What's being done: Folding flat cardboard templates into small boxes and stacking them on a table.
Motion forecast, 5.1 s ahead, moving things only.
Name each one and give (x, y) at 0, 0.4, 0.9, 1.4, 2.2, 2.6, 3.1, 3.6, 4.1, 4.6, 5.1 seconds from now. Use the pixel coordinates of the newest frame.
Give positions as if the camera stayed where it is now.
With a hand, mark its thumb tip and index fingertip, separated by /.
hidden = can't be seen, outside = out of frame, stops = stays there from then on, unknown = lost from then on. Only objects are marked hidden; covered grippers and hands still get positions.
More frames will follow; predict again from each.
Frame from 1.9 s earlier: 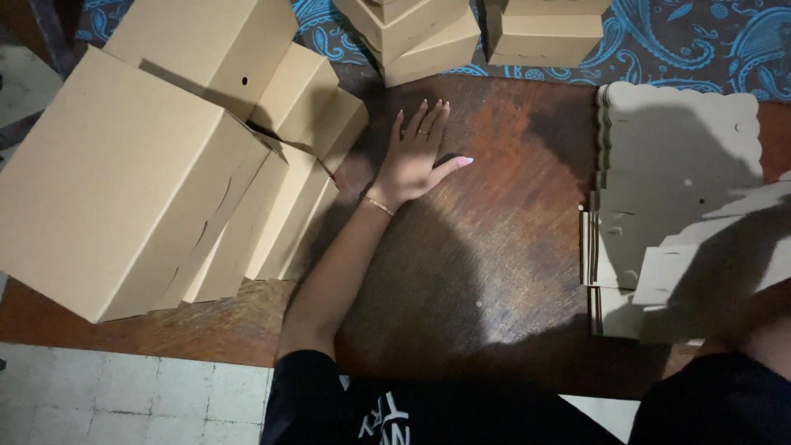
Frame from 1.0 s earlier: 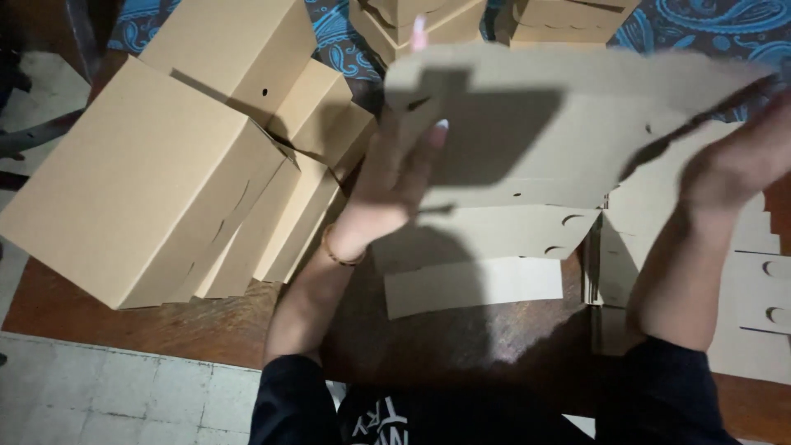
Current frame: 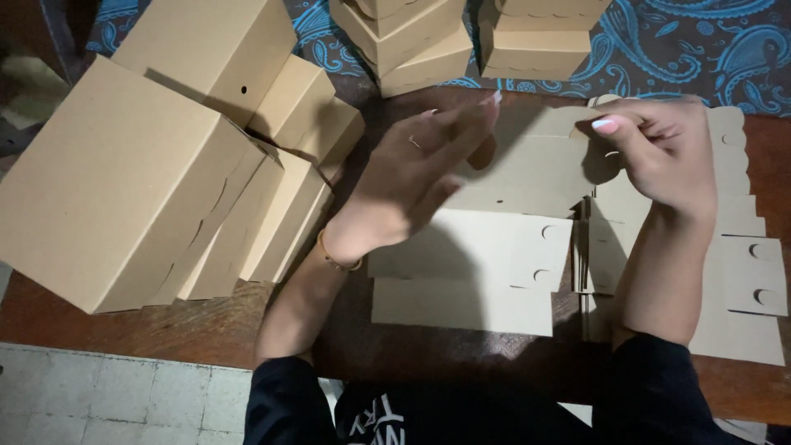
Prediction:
scalloped cardboard box template: (488, 198) (486, 213) (493, 222) (505, 211) (490, 205) (513, 189) (507, 162) (498, 158) (507, 143) (499, 140) (495, 118)
left hand: (467, 183)/(490, 118) (460, 160)/(467, 144) (459, 170)/(470, 125) (463, 197)/(473, 183) (441, 143)/(438, 154) (459, 179)/(463, 183) (439, 145)/(395, 168) (444, 145)/(403, 172) (417, 169)/(454, 112) (454, 201)/(472, 138) (453, 143)/(441, 103)
right hand: (598, 113)/(636, 154) (584, 160)/(562, 154) (598, 145)/(581, 147) (620, 110)/(607, 129) (580, 180)/(585, 177) (565, 131)/(616, 159) (649, 118)/(598, 132) (555, 174)/(557, 174) (568, 138)/(600, 155) (547, 145)/(587, 173) (517, 182)/(510, 146)

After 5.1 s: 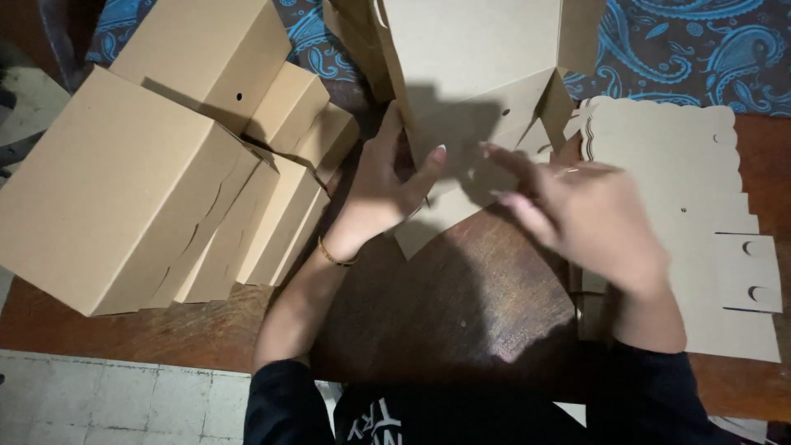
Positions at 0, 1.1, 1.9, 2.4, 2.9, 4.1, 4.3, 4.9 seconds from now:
scalloped cardboard box template: (484, 124) (487, 128) (473, 120) (473, 117) (464, 108) (490, 135) (490, 139) (485, 142)
left hand: (443, 148)/(432, 110) (448, 163)/(429, 150) (430, 128)/(422, 107) (430, 122)/(424, 95) (426, 117)/(421, 96) (457, 174)/(459, 167) (453, 188)/(453, 174) (437, 184)/(454, 157)
right hand: (508, 185)/(501, 151) (467, 205)/(463, 148) (477, 223)/(475, 172) (473, 219)/(461, 179) (483, 224)/(476, 177) (466, 185)/(463, 196) (440, 215)/(464, 204) (498, 178)/(500, 152)

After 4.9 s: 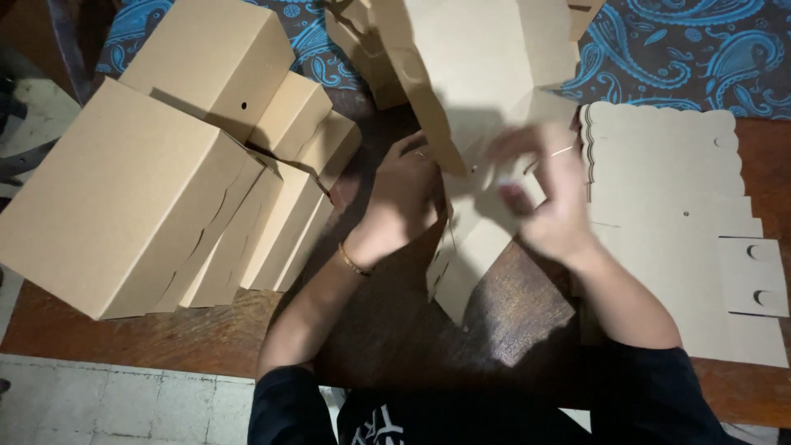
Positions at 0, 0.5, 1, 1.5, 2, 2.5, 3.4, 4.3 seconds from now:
scalloped cardboard box template: (484, 148) (484, 168) (538, 111) (551, 122) (498, 116) (489, 104) (538, 71) (418, 79)
left hand: (437, 190)/(454, 163) (432, 185)/(459, 151) (421, 183)/(423, 124) (459, 235)/(499, 157) (431, 165)/(444, 152) (430, 158)/(455, 134) (441, 159)/(436, 126) (379, 128)/(378, 111)
right hand: (496, 184)/(499, 158) (533, 112)/(533, 120) (652, 61)/(657, 82) (656, 64)/(656, 83) (715, 109)/(681, 104) (551, 198)/(530, 204) (611, 111)/(629, 154) (566, 171)/(512, 162)

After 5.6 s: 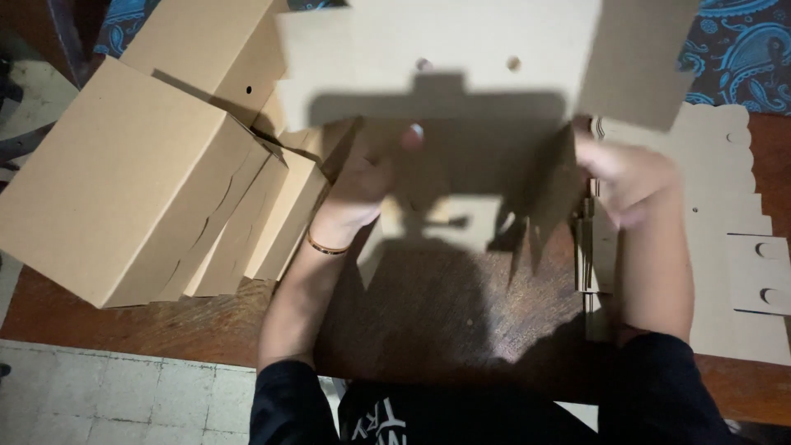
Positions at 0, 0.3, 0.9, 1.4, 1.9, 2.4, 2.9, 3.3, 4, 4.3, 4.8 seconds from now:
scalloped cardboard box template: (467, 84) (531, 171) (493, 211) (491, 227) (470, 219) (482, 223) (442, 228) (462, 211) (485, 228) (480, 237) (480, 237)
left hand: (396, 151)/(425, 130) (471, 242)/(479, 233) (447, 206)/(422, 63) (396, 142)/(434, 144) (440, 148)/(436, 136) (451, 162)/(457, 158) (463, 255)/(479, 223) (481, 270)/(497, 227) (494, 254)/(495, 242) (447, 260)/(442, 257) (480, 248)/(472, 185)
right hand: (570, 185)/(559, 181) (749, 55)/(697, 20) (618, 93)/(626, 32) (598, 126)/(593, 126) (611, 214)/(582, 123) (530, 153)/(549, 171) (469, 160)/(475, 129) (509, 126)/(510, 109) (502, 207)/(488, 174) (494, 247)/(474, 199) (464, 275)/(467, 215)

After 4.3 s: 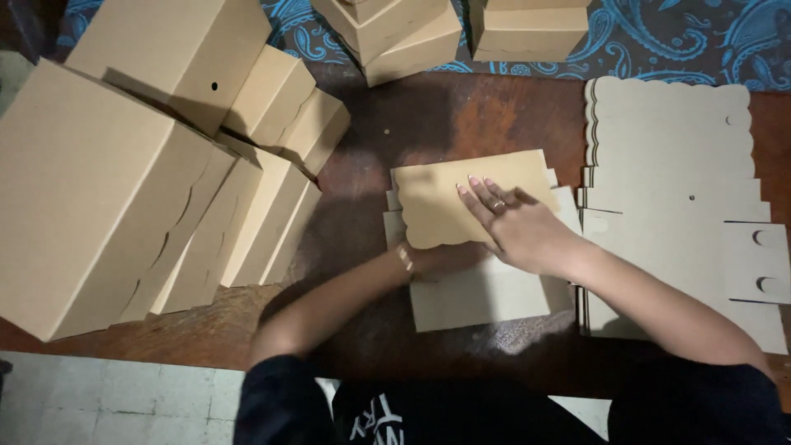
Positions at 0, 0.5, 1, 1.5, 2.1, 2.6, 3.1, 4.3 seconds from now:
scalloped cardboard box template: (476, 229) (474, 231) (471, 229) (473, 227) (462, 226) (464, 222) (461, 220) (488, 131)
left hand: (444, 250)/(438, 248) (474, 242)/(465, 177) (473, 247)/(460, 173) (473, 244)/(459, 170) (434, 182)/(417, 140) (427, 270)/(433, 165) (431, 241)/(428, 153) (410, 186)/(410, 154)
right hand: (489, 241)/(467, 192) (458, 271)/(461, 208) (457, 220)/(474, 164) (476, 203)/(482, 153) (515, 254)/(494, 157) (499, 224)/(492, 156) (488, 240)/(486, 152) (564, 132)/(566, 115)

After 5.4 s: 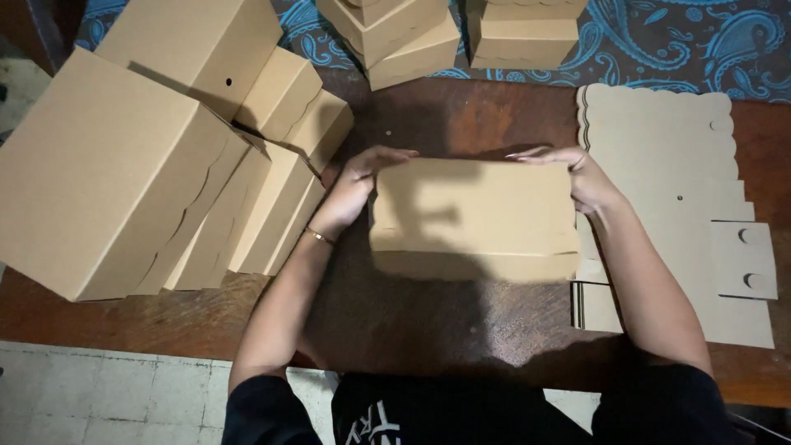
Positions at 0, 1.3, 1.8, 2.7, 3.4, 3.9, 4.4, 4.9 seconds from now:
scalloped cardboard box template: (475, 213) (461, 186) (461, 186) (459, 194) (456, 214) (453, 220) (456, 226) (452, 228)
left hand: (384, 177)/(409, 157) (447, 258)/(447, 252) (446, 310)/(449, 253) (447, 312)/(455, 257) (376, 242)/(376, 237) (466, 241)/(448, 171) (465, 241)/(447, 173) (453, 307)/(467, 248)
right hand: (533, 172)/(530, 162) (546, 171)/(569, 121) (529, 258)/(530, 261) (525, 200)/(510, 193) (519, 275)/(489, 265) (511, 285)/(487, 259) (449, 216)/(460, 152) (452, 210)/(457, 159)

